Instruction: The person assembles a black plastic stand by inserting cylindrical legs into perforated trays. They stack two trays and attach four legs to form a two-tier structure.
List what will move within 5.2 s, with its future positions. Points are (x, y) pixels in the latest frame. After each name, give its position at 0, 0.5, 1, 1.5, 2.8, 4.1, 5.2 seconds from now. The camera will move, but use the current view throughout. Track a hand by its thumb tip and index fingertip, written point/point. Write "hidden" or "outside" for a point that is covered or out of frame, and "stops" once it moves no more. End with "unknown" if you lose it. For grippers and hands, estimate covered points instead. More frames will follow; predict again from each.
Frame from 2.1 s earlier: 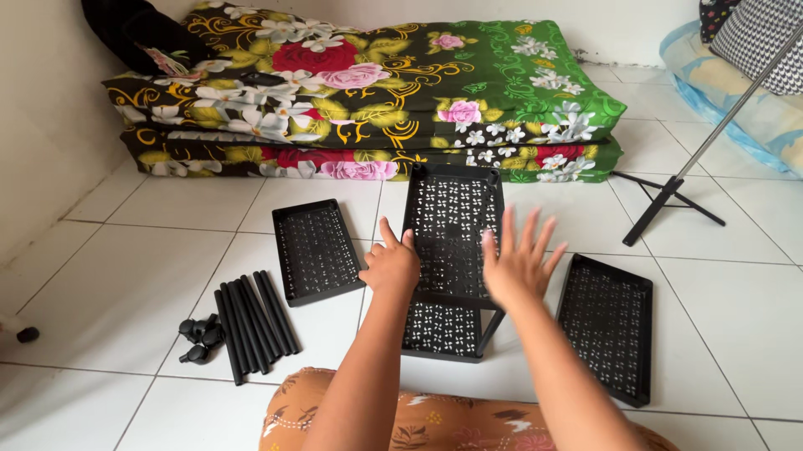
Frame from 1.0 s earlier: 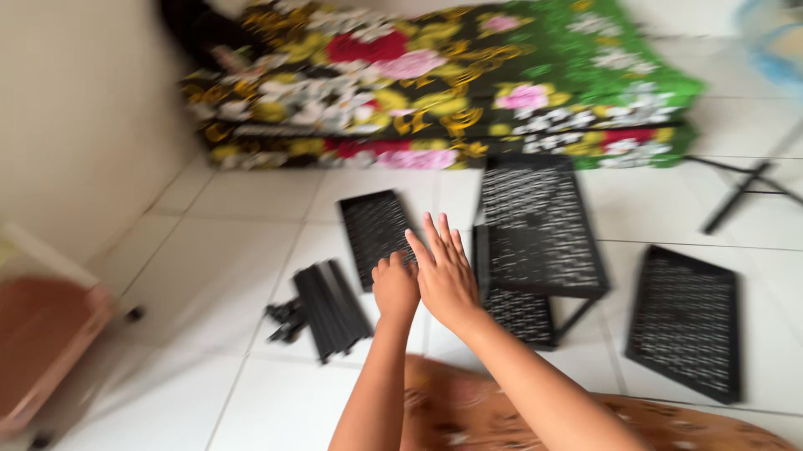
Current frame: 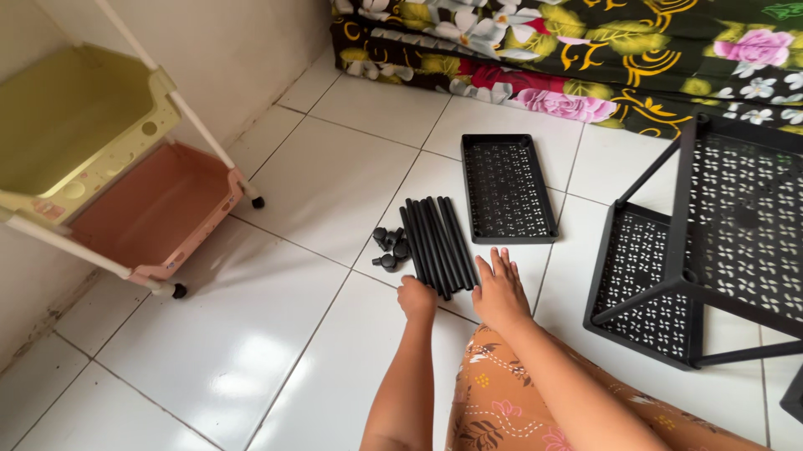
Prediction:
black two-tier tray stand: (725, 241) (725, 241) (760, 241) (761, 237) (778, 245) (783, 245) (776, 246)
black cylindrical leg: hidden (511, 176) (742, 165) (795, 189) outside outside outside
left hand: (427, 287)/(412, 281) (523, 247)/(516, 236) (689, 252)/(680, 232) (690, 264)/(682, 246) (800, 211)/(784, 207) (794, 210)/(775, 221) (779, 207)/(760, 224)
right hand: (477, 289)/(480, 258) (516, 281)/(522, 242) (673, 265)/(692, 248) (674, 279)/(687, 262) (679, 268)/(674, 271) (674, 273)/(678, 264) (670, 281)/(681, 261)

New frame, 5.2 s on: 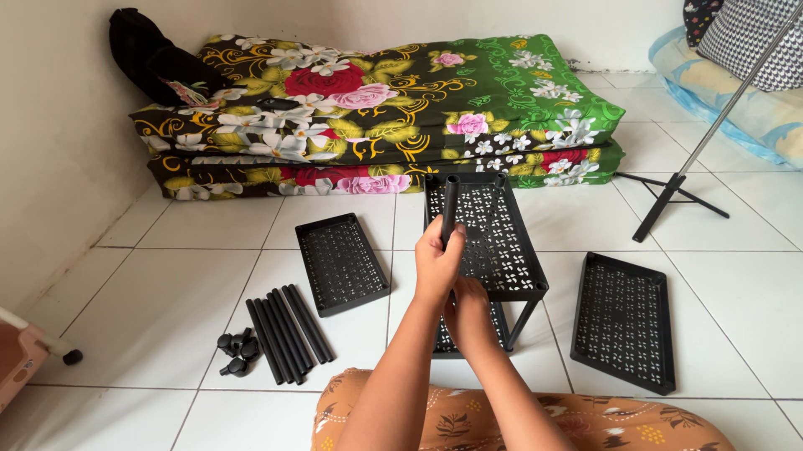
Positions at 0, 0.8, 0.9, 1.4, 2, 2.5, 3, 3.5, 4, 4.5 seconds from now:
black two-tier tray stand: (487, 251) (469, 239) (466, 236) (466, 236) (466, 236) (466, 236) (466, 236) (466, 236) (469, 227) (473, 230)
black cylindrical leg: (448, 227) (418, 207) (416, 205) (424, 202) stops
black cylindrical leg: hidden hidden hidden hidden hidden (285, 310) (427, 244) (539, 183) (514, 198) (544, 200)
left hand: (462, 228)/(459, 240) (429, 210)/(429, 214) (413, 223)/(411, 218) (313, 348)/(308, 340) (294, 374)/(294, 360) (321, 344)/(309, 339) (423, 296)/(417, 279) (520, 251)/(514, 234) (520, 260)/(509, 253) (527, 262)/(512, 258)
right hand: (445, 296)/(444, 280) (413, 271)/(425, 240) (412, 271)/(434, 238) (346, 345)/(326, 304) (330, 354)/(306, 319) (341, 333)/(338, 311) (425, 304)/(429, 288) (517, 256)/(525, 245) (517, 265)/(527, 253) (520, 262)/(525, 256)

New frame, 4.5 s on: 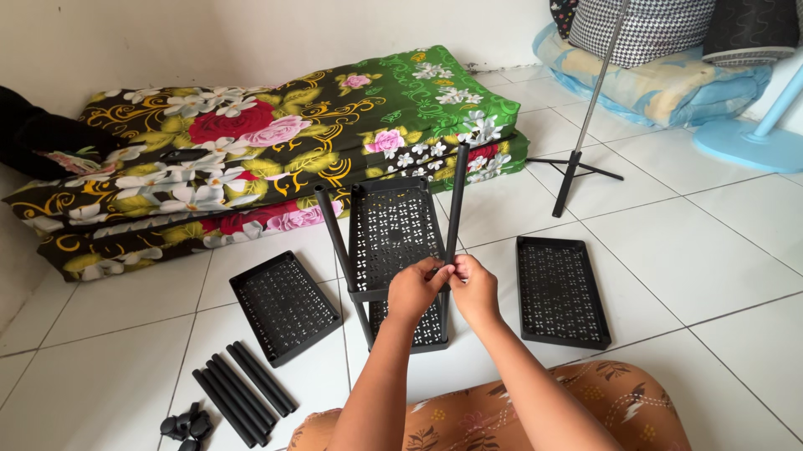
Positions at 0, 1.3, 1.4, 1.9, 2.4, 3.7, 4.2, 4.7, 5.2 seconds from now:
black two-tier tray stand: (398, 248) (398, 247) (398, 247) (393, 246) (392, 248) (422, 254) (422, 264) (423, 262) (416, 259)
black cylindrical leg: (455, 207) (445, 216) (440, 222) (446, 219) (437, 225) (348, 237) (318, 230) stops
left hand: (452, 269)/(440, 267) (451, 275)/(438, 273) (450, 275)/(438, 275) (456, 263)/(436, 255) (449, 221)/(445, 225) (371, 223)/(371, 245) (337, 217)/(345, 234) stops
right hand: (448, 269)/(451, 262) (447, 275)/(449, 268) (449, 275)/(452, 269) (444, 275)/(450, 273) (436, 286)/(447, 271) (430, 302)/(423, 264) (421, 314)/(407, 273) (418, 311)/(407, 273) (414, 311)/(402, 271)

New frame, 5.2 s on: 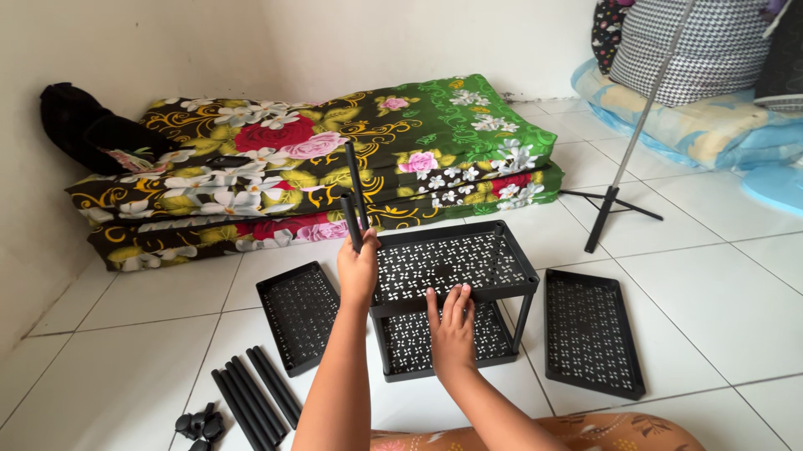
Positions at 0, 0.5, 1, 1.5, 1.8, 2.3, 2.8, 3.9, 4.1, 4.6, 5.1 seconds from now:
black two-tier tray stand: (449, 278) (436, 274) stops
black cylindrical leg: hidden hidden hidden hidden hidden (300, 311) (502, 246) (528, 221) (540, 215) (541, 217) (547, 219)
left hand: (371, 230)/(376, 243) (367, 247)/(352, 243) (282, 387)/(272, 389) (282, 421)/(268, 415) (280, 422)/(249, 425) (332, 359)/(318, 346) (483, 291)/(479, 269) (518, 288)/(509, 280) stops
right hand: (442, 330)/(433, 288) (408, 333)/(425, 281) (308, 405)/(288, 360) (299, 421)/(277, 376) (302, 421)/(284, 378) (342, 377)/(336, 349) (484, 295)/(484, 278) (519, 275)/(527, 268) (517, 276)/(523, 270) (518, 275)/(525, 268) (516, 277)/(523, 279)

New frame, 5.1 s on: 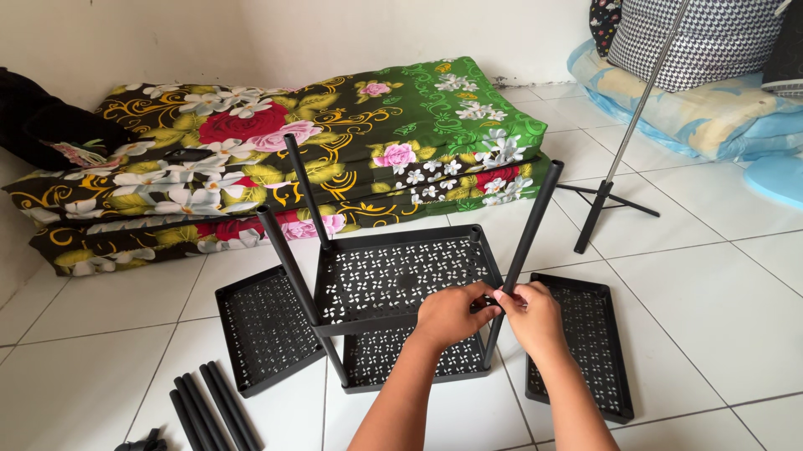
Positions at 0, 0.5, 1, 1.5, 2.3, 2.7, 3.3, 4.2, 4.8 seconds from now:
black two-tier tray stand: (406, 292) (407, 290) (415, 274) (418, 266) (430, 278) stops
black cylindrical leg: (532, 228) (525, 224) (479, 233) (451, 245) (365, 253) (369, 248) (357, 257) (360, 254) (354, 257)
left hand: (498, 311)/(491, 297) (517, 283)/(504, 271) (482, 299)/(472, 306) (457, 312)/(448, 311) (384, 256)/(375, 258) (382, 243)/(385, 261) (377, 251)/(384, 261) stops
right hand: (497, 294)/(505, 295) (510, 286)/(512, 288) (495, 307)/(493, 291) (462, 322)/(472, 300) (410, 334)/(400, 312) (413, 338)/(399, 313) stops

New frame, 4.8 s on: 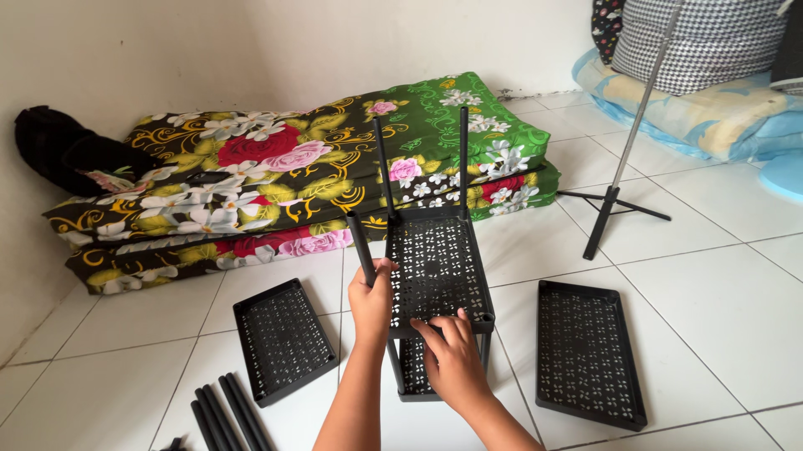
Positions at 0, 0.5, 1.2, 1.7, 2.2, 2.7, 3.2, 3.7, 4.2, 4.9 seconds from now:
black two-tier tray stand: (437, 286) (435, 286) (431, 286) (407, 282) (405, 280) (405, 280) (405, 280) (405, 280) (405, 280) (397, 278)
black cylindrical leg: (366, 266) (365, 265) (363, 268) (354, 267) (335, 259) stops
black cylindrical leg: hidden hidden hidden hidden hidden hidden hidden (245, 393) (327, 344) (469, 227)
left hand: (386, 263)/(394, 268) (385, 264)/(393, 268) (377, 264)/(387, 269) (367, 266)/(370, 275) (322, 324)/(317, 322) (270, 447)/(266, 441) outside/(255, 450) (284, 421)/(277, 422) (333, 388)/(324, 374) (459, 293)/(453, 281)
right hand: (429, 346)/(413, 321) (428, 346)/(412, 321) (422, 352)/(409, 322) (409, 347)/(397, 324) (359, 363)/(362, 316) (277, 447)/(255, 412) outside/(261, 411) (288, 440)/(283, 406) (349, 385)/(333, 380) (458, 294)/(458, 287)

